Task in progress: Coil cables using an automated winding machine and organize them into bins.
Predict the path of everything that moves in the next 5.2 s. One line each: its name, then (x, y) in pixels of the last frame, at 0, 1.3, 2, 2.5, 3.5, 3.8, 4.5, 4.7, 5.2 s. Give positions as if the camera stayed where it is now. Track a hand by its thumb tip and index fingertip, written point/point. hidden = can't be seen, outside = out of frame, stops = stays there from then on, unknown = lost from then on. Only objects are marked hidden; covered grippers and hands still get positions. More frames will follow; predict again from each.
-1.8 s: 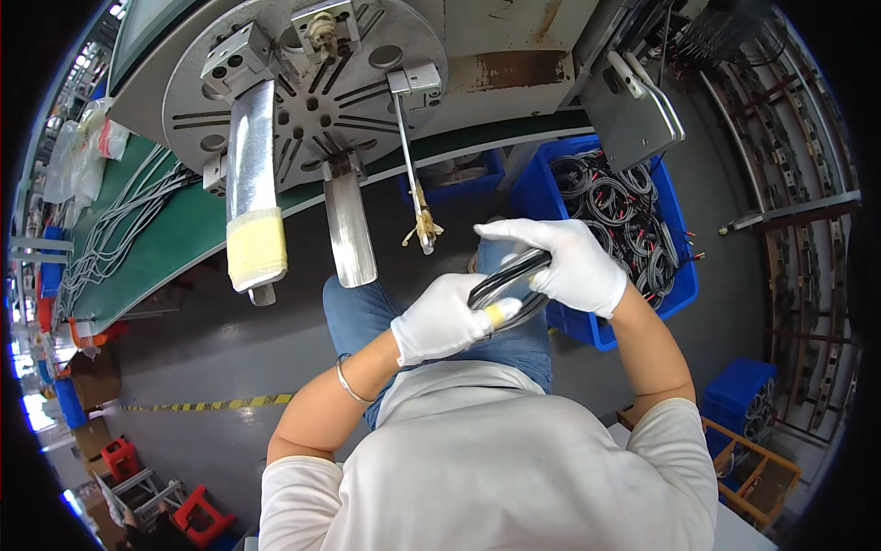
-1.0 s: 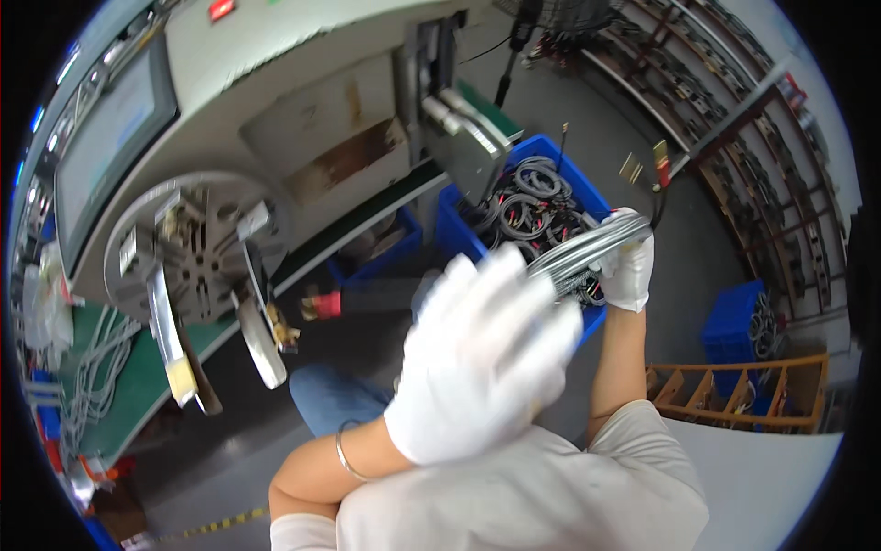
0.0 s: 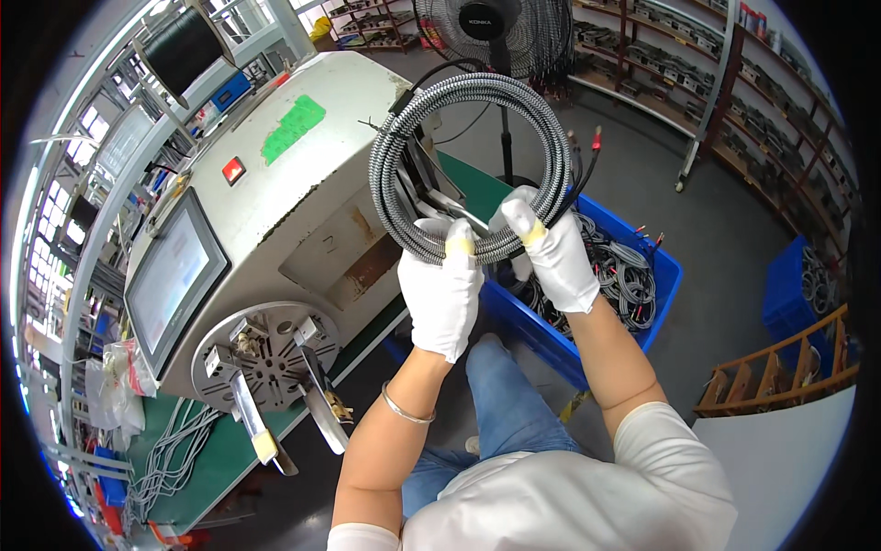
gray braided cable with red and black plugs: (471, 168) (432, 169) (556, 335) (567, 304) hidden hidden hidden hidden hidden
gray braided cable with red and black plugs: hidden hidden hidden hidden (204, 474) (191, 486) (199, 500) (199, 493) (202, 472)
left hand: (465, 225)/(461, 237) (413, 191)/(418, 203) (450, 455)/(434, 446) (331, 466)/(317, 461) (223, 442)/(223, 444) (184, 422)/(188, 425) (306, 470)/(311, 434) (287, 484)/(283, 457) (232, 387)/(208, 382)
right hand: (507, 199)/(501, 226) (436, 157)/(438, 164) (574, 308)/(575, 321) (559, 312)/(563, 307) (586, 370)/(583, 367) (579, 372)/(578, 370) (419, 442)/(390, 390) (396, 440)/(387, 422) (368, 375)/(356, 354)

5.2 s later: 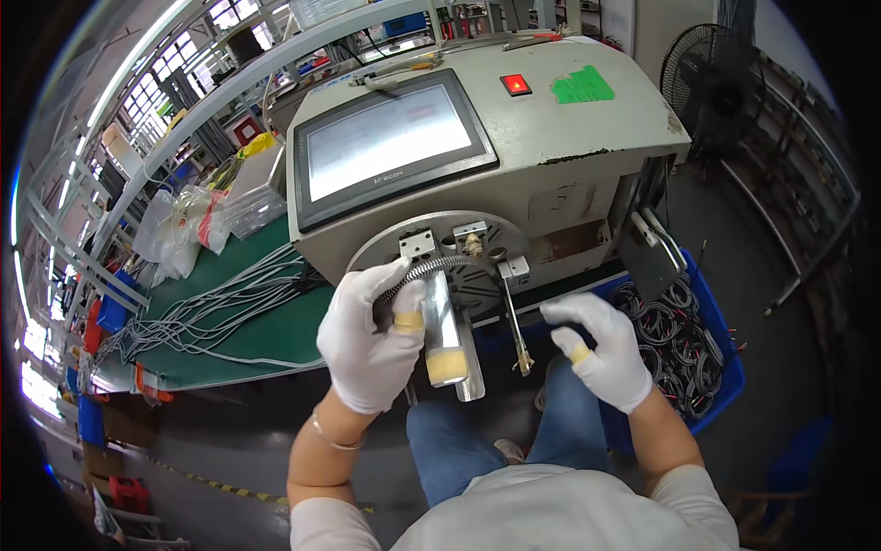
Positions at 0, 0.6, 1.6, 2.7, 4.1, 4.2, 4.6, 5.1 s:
gray braided cable with red and black plugs: (314, 362) (368, 314) (389, 338) (462, 315) (497, 441) (501, 442) (509, 423) (530, 409)
left hand: (421, 283)/(402, 264) (363, 336)/(360, 327) (350, 372)/(351, 364) (360, 397)/(367, 386) (479, 446)/(464, 441) (490, 442)/(481, 435) (500, 404)/(496, 396) (522, 392)/(513, 393)
right hand: (555, 336)/(554, 311) (498, 263)/(514, 255) (642, 247)/(635, 239) (659, 256)/(650, 255) (511, 446)/(498, 407) (505, 445)/(488, 414) (510, 429)/(514, 417) (531, 416)/(532, 409)

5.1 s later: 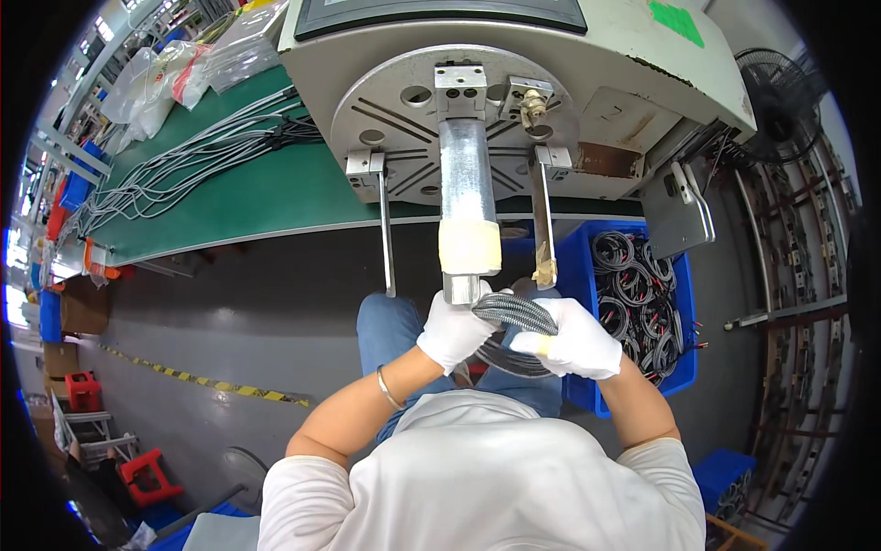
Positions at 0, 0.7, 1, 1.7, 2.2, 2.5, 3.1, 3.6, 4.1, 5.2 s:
gray braided cable with red and black plugs: (513, 332) (504, 364) (513, 352) (575, 377) (576, 371) (616, 368) (711, 310) (675, 190) (691, 223) (597, 328)
left hand: (506, 309)/(496, 308) (510, 367)/(502, 352) (514, 324)/(494, 326) (579, 341)/(581, 328) (579, 324)/(576, 323) (632, 321)/(627, 320) (712, 248)/(712, 223) (672, 158)/(665, 157) (682, 182)/(679, 175) (568, 325)/(572, 300)
right hand: (517, 341)/(517, 333) (510, 359)/(530, 354) (502, 355)/(521, 365) (567, 330)/(566, 308) (573, 323)/(578, 303) (627, 306)/(635, 296) (735, 219)/(725, 233) (670, 157)/(662, 153) (704, 172)/(697, 168) (613, 339)/(622, 339)

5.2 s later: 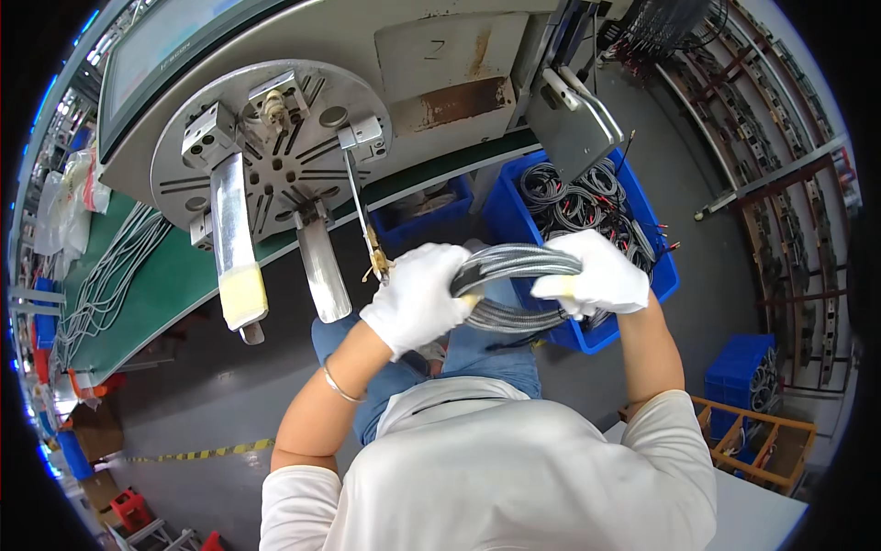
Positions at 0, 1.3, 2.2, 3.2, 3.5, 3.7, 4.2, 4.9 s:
gray braided cable with red and black plugs: (515, 287) (482, 315) (476, 299) (612, 276) (612, 250) (616, 216) (576, 43) (570, 65)
left hand: (483, 292)/(477, 264) (477, 345)/(470, 352) (473, 289)/(449, 300) (579, 366)/(571, 321) (579, 281)/(566, 278) (579, 231)/(567, 234) (565, 57)/(560, 69) (551, 69)/(534, 62)
right hand: (534, 293)/(548, 289) (502, 291)/(489, 277) (466, 310)/(482, 307) (643, 245)/(647, 240) (645, 230)/(647, 255) (665, 202)/(654, 237) (617, 38)/(604, 60) (587, 45)/(580, 50)

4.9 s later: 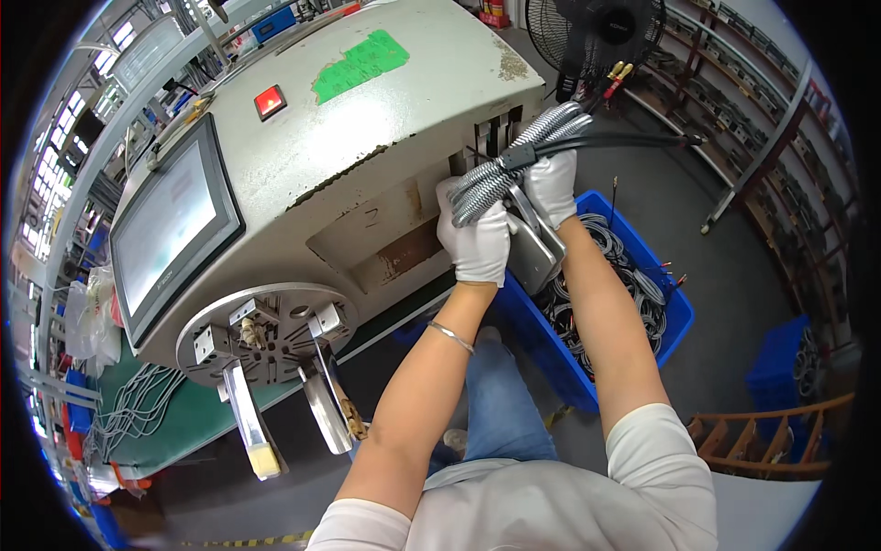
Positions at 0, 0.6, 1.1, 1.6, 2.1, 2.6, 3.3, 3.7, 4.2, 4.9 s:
gray braided cable with red and black plugs: (518, 161) (571, 343) (565, 360) (572, 314) stops
gray braided cable with red and black plugs: hidden hidden hidden hidden (155, 372) (141, 372) (88, 476) (164, 474) (176, 458) (233, 379)
left hand: (493, 183)/(476, 180) (548, 365)/(531, 356) (472, 416)/(466, 404) (251, 442)/(235, 439) (188, 368)/(177, 349) (155, 346)/(157, 345) (69, 346)/(60, 326) (297, 484)/(298, 465) (232, 361)/(216, 349) (230, 399)/(225, 385)
right hand: (525, 139)/(520, 144) (607, 331)/(611, 313) (587, 348)/(586, 355) (595, 358)/(592, 359) (610, 372)/(610, 378) (609, 373)/(609, 377) (588, 375)/(588, 380) (602, 348)/(600, 351) (483, 337)/(470, 323) (321, 321)/(319, 317)

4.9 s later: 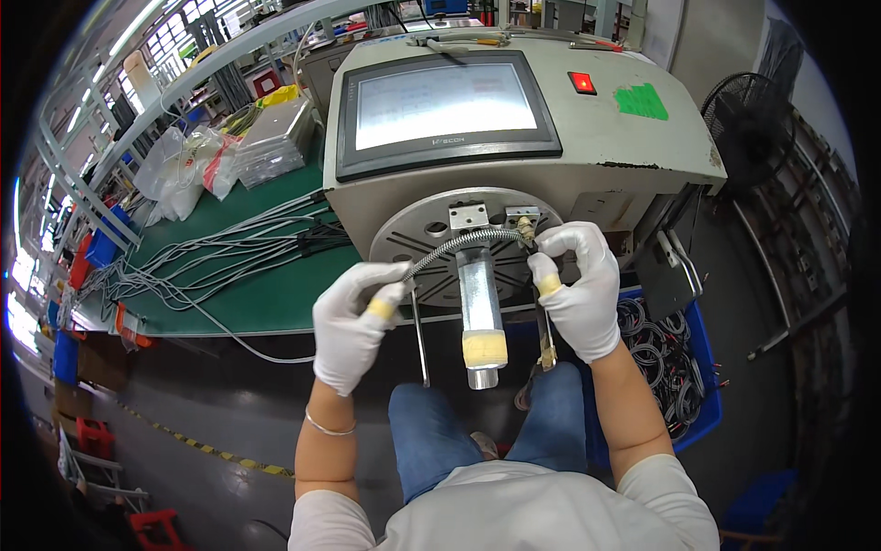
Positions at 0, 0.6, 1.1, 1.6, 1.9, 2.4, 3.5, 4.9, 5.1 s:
gray braided cable with red and black plugs: (410, 273) (372, 316) (379, 313) (423, 294) (471, 286) (485, 301) (477, 305) (526, 421) (530, 419)
left hand: (399, 290)/(399, 274) (343, 343)/(350, 333) (342, 340)/(349, 331) (343, 333)/(351, 326) (348, 344)/(355, 339) (366, 357)/(375, 352) (452, 367)/(398, 292) (510, 415)/(513, 395) (504, 406)/(505, 391)
right hand: (541, 259)/(553, 253) (546, 252)/(555, 246) (613, 263)/(611, 262) (675, 263)/(669, 264) (679, 266)/(673, 267) (680, 267)/(675, 269) (520, 365)/(553, 241) (526, 425)/(534, 408) (522, 425)/(535, 418)

